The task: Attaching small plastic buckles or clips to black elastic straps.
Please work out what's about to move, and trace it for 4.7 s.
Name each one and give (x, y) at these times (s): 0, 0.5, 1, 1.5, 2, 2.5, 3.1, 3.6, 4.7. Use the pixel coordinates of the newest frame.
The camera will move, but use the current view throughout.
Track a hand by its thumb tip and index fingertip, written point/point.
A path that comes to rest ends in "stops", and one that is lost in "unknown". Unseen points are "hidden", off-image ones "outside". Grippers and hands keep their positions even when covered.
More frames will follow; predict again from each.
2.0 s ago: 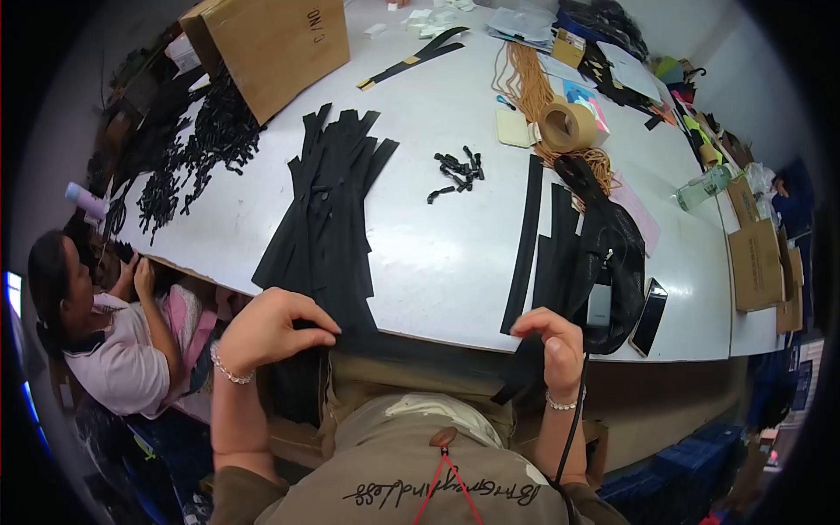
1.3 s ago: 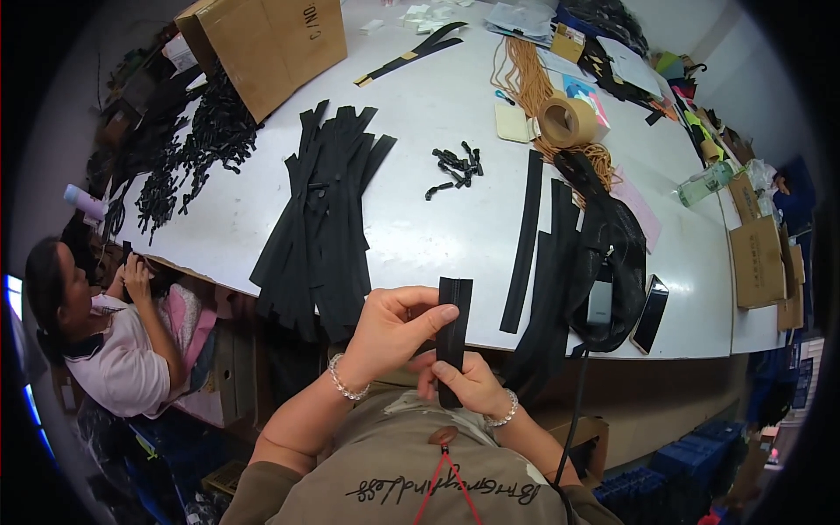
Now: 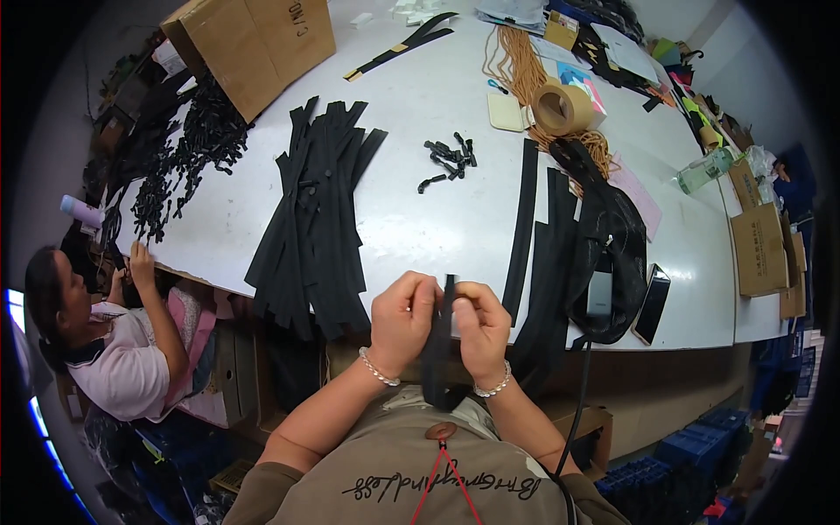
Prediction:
black zipper strap: (434, 367) (436, 357) (450, 358) (482, 355) (477, 364) (478, 369) (474, 382) stops
small black zipper slider: (430, 182) (430, 182) (440, 175) (439, 256) (450, 296) (447, 306) (447, 311) (451, 318) (451, 326)
left hand: (432, 280)/(435, 293) (436, 266)/(437, 274) (434, 180)/(435, 168) (431, 250)/(437, 252) (451, 299)/(449, 281) (440, 309)/(449, 297) (439, 314)/(445, 301) (443, 323)/(448, 310) (447, 332)/(450, 314)
right hand: (458, 304)/(454, 297) (459, 292)/(464, 288) (472, 303)/(479, 297) (476, 301)/(475, 285) (465, 306)/(473, 292) (465, 318)/(466, 303) (462, 339)/(458, 336) (461, 338)/(456, 342) (463, 338)/(457, 349)

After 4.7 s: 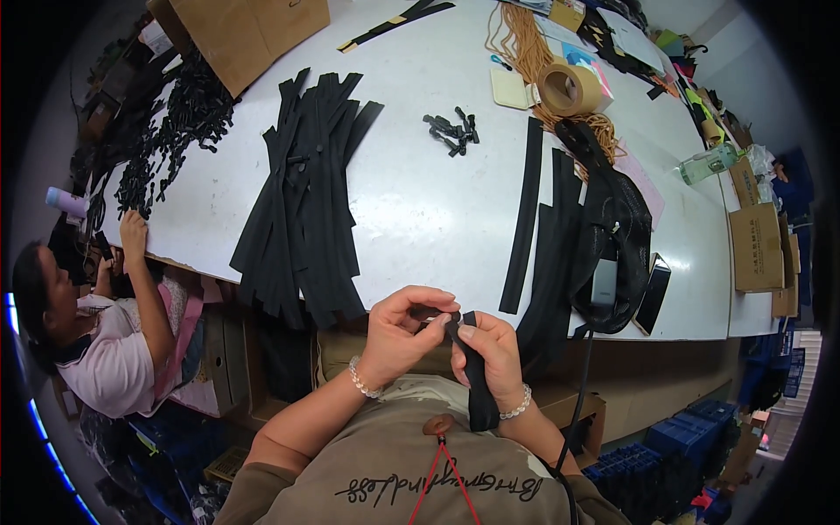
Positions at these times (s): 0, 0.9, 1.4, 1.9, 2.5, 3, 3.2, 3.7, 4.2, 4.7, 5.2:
left hand: (447, 321)/(451, 302) (444, 320)/(453, 306) (444, 323)/(453, 311) (445, 321)/(454, 310) (445, 313)/(453, 301) (443, 317)/(450, 308) (442, 316)/(449, 308) (444, 319)/(450, 308) (440, 318)/(447, 306) (433, 311)/(447, 298) (443, 314)/(454, 304)

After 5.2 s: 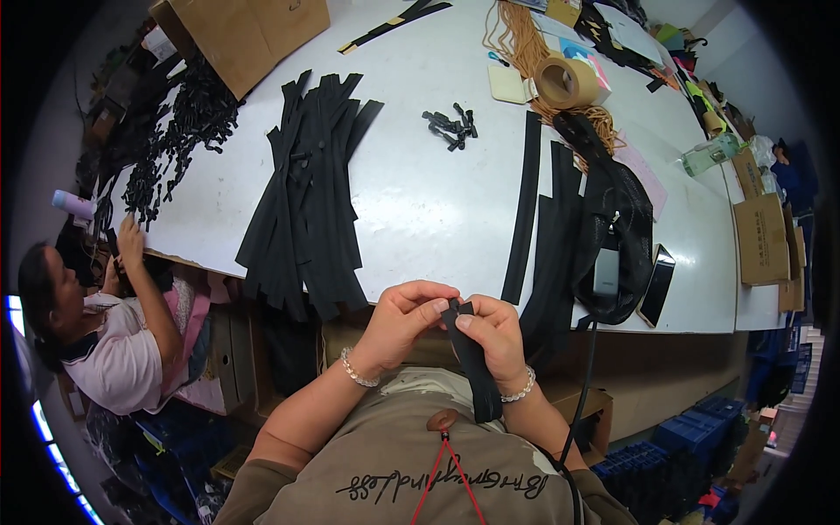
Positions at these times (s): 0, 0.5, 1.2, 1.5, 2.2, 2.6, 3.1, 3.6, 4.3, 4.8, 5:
black zipper strap: (475, 370) (481, 386) (473, 424) (466, 422) (455, 412) (445, 395) (440, 386) (441, 388) (445, 395) stops
small black zipper slider: (453, 304) (453, 320) (448, 357) (446, 357) (440, 349) (444, 344) (440, 348) (439, 346) (443, 351) stops
left hand: (444, 304)/(455, 294) (443, 320)/(455, 312) (436, 357)/(450, 344) (434, 359)/(448, 343) (430, 353)/(442, 339) (435, 352)/(445, 335) (432, 345)/(442, 330) (429, 348)/(440, 336) (433, 355)/(444, 343) stops
right hand: (460, 318)/(455, 325) (463, 337)/(461, 346) (455, 381)/(452, 387) (455, 375)/(453, 383) (447, 365)/(444, 375) (445, 359)/(447, 363) (448, 357)/(445, 354) (449, 354)/(444, 363) stops

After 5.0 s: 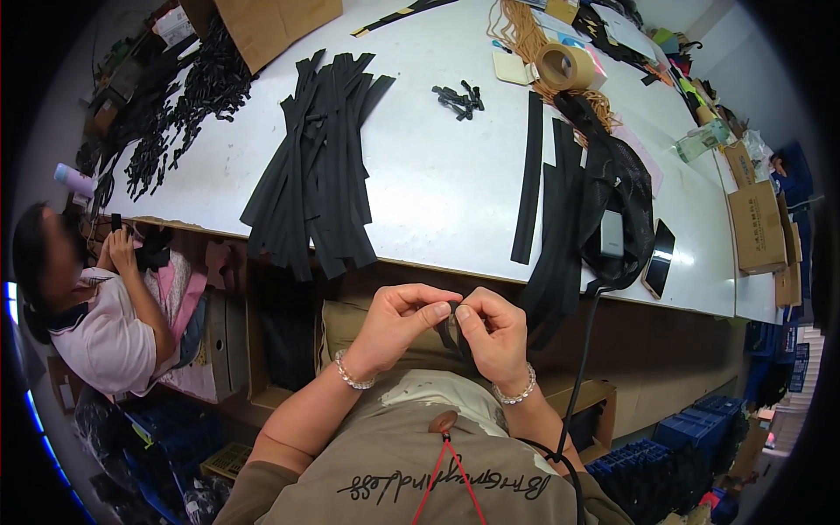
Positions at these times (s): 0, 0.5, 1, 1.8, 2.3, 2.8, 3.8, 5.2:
left hand: (447, 307)/(457, 299) (444, 315)/(452, 295) (442, 309)/(442, 301) (453, 323)/(455, 318) (452, 327)/(441, 323) (450, 331)/(442, 328) (446, 335)/(441, 331) (443, 334)/(445, 334)
right hand: (462, 311)/(463, 320) (460, 313)/(459, 320) (459, 307)/(455, 298) (469, 307)/(464, 298) (472, 321)/(474, 312) (467, 322)/(471, 315) (466, 329)/(463, 316) (463, 326)/(456, 317)

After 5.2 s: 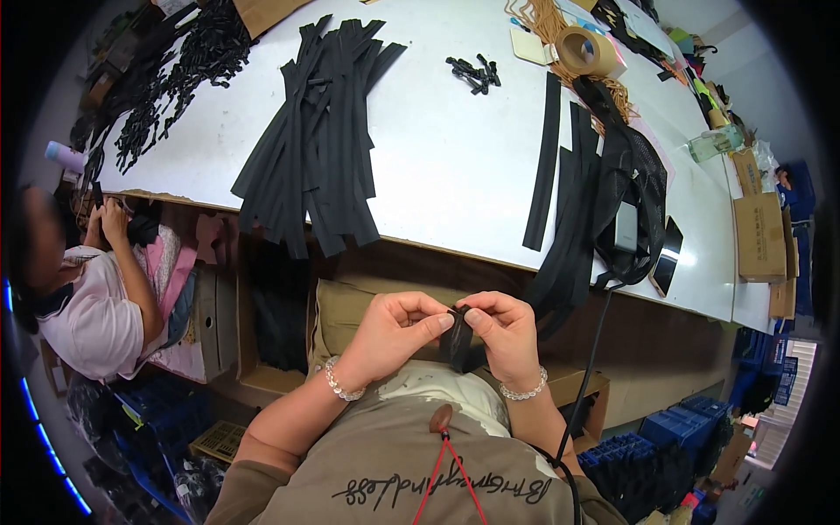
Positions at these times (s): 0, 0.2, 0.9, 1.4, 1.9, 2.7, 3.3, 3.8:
black zipper strap: (457, 348) (457, 347) (459, 349) (454, 348) (451, 338) (442, 312) (441, 309) (441, 305)
small black zipper slider: (458, 310) (457, 313) (454, 321) (456, 316) (451, 295) (445, 266) stops
left hand: (447, 322)/(449, 323) (446, 326)/(441, 325) (442, 334)/(433, 329) (446, 324)/(440, 322) (442, 298)/(442, 302) (435, 268)/(438, 271) (435, 270)/(437, 271) (436, 275)/(436, 273)
right hand: (470, 314)/(462, 304) (469, 318)/(464, 308) (469, 326)/(467, 317) (469, 324)/(467, 310) (462, 299)/(458, 300) (454, 277)/(452, 275) stops

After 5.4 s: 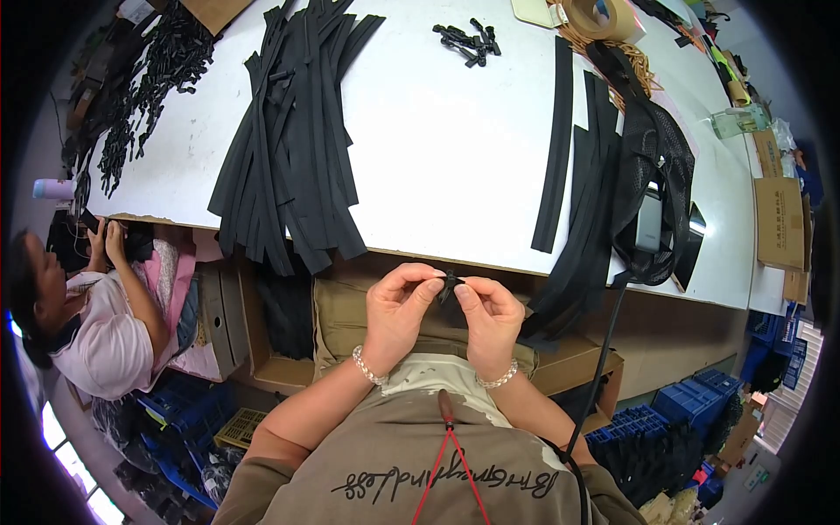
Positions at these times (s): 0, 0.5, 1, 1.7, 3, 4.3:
black zipper strap: (449, 306) (449, 307) (453, 304) (457, 306) (450, 339) (441, 322)
small black zipper slider: (450, 278) (450, 271) (454, 281) (460, 292) hidden hidden
left hand: (437, 283)/(437, 276) (440, 272)/(443, 273) (443, 286)/(444, 280) (451, 304)/(449, 300) (453, 297)/(447, 304) (425, 273)/(456, 284)
right hand: (461, 290)/(462, 283) (462, 279)/(459, 278) (467, 293)/(468, 286) (469, 306)/(473, 300) (450, 320)/(434, 288) (446, 324)/(434, 321)

